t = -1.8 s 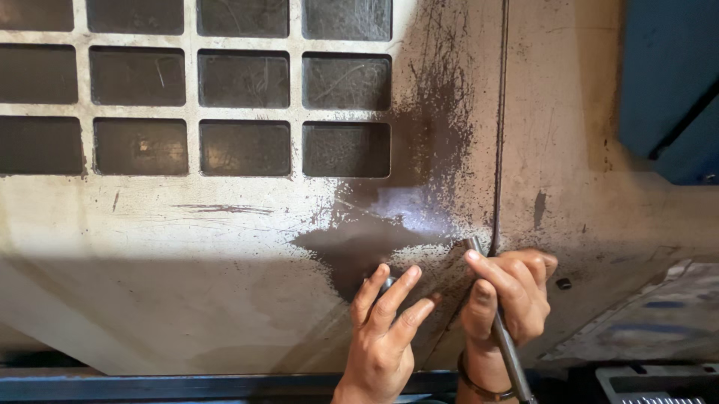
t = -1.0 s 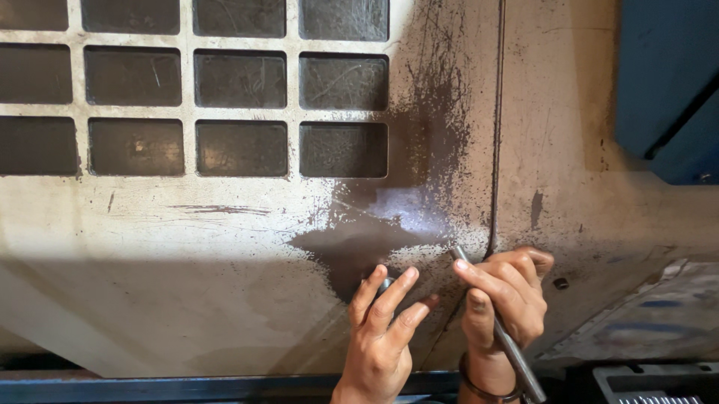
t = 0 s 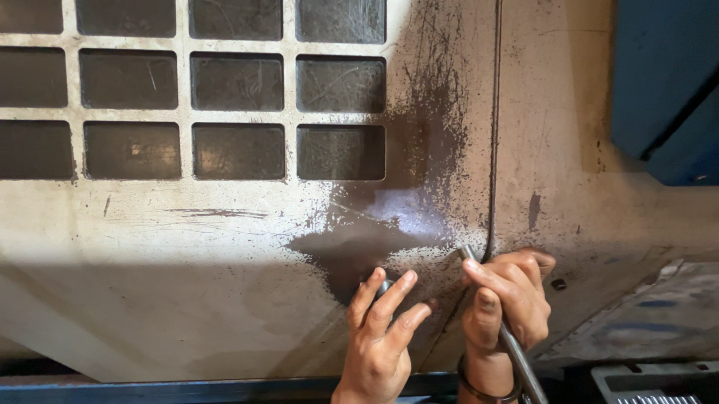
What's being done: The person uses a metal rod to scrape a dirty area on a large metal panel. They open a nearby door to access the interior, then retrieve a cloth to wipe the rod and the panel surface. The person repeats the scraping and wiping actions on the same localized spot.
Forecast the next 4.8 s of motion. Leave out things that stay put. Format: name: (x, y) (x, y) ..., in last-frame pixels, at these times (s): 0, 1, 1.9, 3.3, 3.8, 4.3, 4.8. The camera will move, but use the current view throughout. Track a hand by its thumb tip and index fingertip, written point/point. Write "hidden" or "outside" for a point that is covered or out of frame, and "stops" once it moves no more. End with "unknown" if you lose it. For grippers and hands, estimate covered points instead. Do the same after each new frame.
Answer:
right hand: (483, 287)/(470, 260) (479, 279)/(471, 254) (495, 300)/(478, 267) (485, 286)/(470, 260) stops

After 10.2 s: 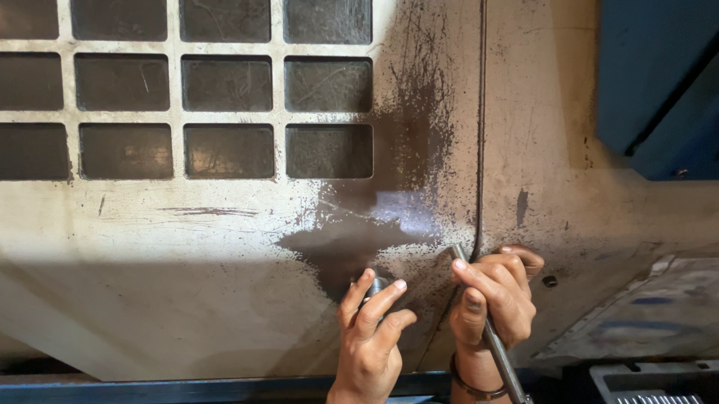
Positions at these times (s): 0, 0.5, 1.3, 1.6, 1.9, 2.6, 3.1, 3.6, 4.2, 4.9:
steel rod: (490, 331) (490, 334) (491, 346) (489, 365) (480, 355) (417, 343) (446, 339) (476, 340) (482, 336) (482, 317)
left hand: (399, 317)/(411, 319) (396, 321)/(410, 322) (396, 324)/(406, 327) (400, 328)/(405, 330) (400, 326)/(406, 326) (397, 324)/(409, 302) (397, 328)/(408, 324) (390, 328)/(403, 331) (391, 327)/(403, 327) (394, 324)/(408, 328)
right hand: (472, 286)/(457, 260) (470, 291)/(459, 264) (464, 303)/(452, 277) (453, 318)/(479, 308) (441, 304)/(457, 300) (378, 299)/(397, 297) (411, 290)/(428, 293) (446, 287)/(462, 295) (449, 314)/(471, 283) (464, 291)/(477, 270)

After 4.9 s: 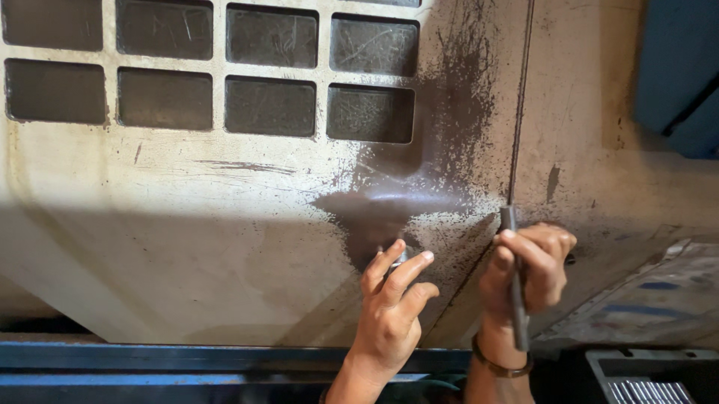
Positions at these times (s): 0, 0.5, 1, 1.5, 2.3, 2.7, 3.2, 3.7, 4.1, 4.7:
left hand: (416, 290)/(431, 294) (417, 291)/(432, 294) (416, 291)/(432, 296) (417, 291)/(432, 297) (420, 290)/(431, 297) (419, 291)/(432, 297) (419, 291)/(431, 296) (409, 287)/(430, 271) (396, 284)/(411, 260) (398, 288)/(418, 264)

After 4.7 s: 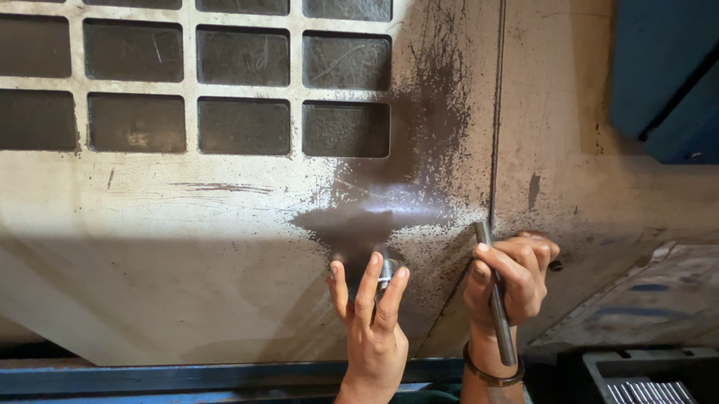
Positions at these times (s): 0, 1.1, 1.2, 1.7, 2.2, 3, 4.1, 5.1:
sliding machine door with grid window: (244, 169) (244, 169) (244, 169) (244, 169) (244, 169) (244, 169) (244, 169) (201, 166)
left hand: (387, 299)/(405, 274) (387, 298)/(405, 275) (386, 297)/(405, 275) (387, 299)/(406, 277) (388, 300)/(410, 277) (387, 301)/(411, 278) (392, 301)/(414, 280) (339, 300)/(364, 281)

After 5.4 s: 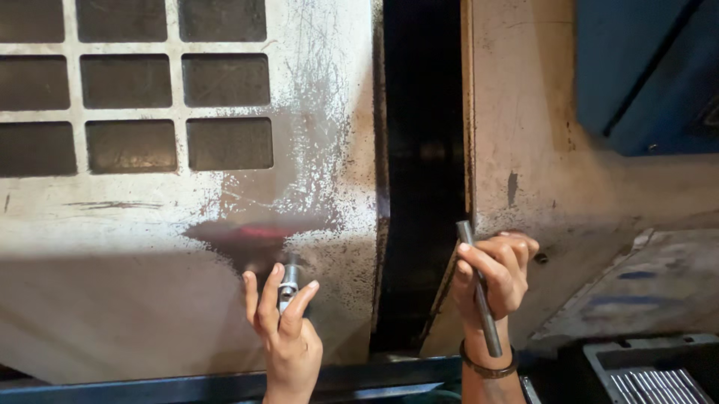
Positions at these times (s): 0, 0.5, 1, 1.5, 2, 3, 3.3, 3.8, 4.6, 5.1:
sliding machine door with grid window: (134, 189) (125, 184) (71, 191) (25, 175) (0, 170) stops
steel rod: (480, 290) (472, 317) (408, 246) (369, 207) (330, 188) (329, 137) (301, 136) (292, 135) stops
steel rod: hidden hidden hidden hidden (284, 138) (320, 158) (312, 155) (309, 151) (306, 160) (304, 160)
left hand: (295, 310)/(312, 287) (285, 302)/(303, 286) (239, 298)/(254, 281) (201, 292)/(218, 271) (189, 301)/(207, 272) (193, 301)/(208, 270) stops
right hand: (456, 257)/(465, 246) (432, 291)/(450, 270) (386, 240)/(375, 218) (351, 176)/(335, 180) (338, 153)/(326, 146) (360, 122)/(333, 133) (317, 120)/(303, 142) (285, 157)/(324, 134) stops

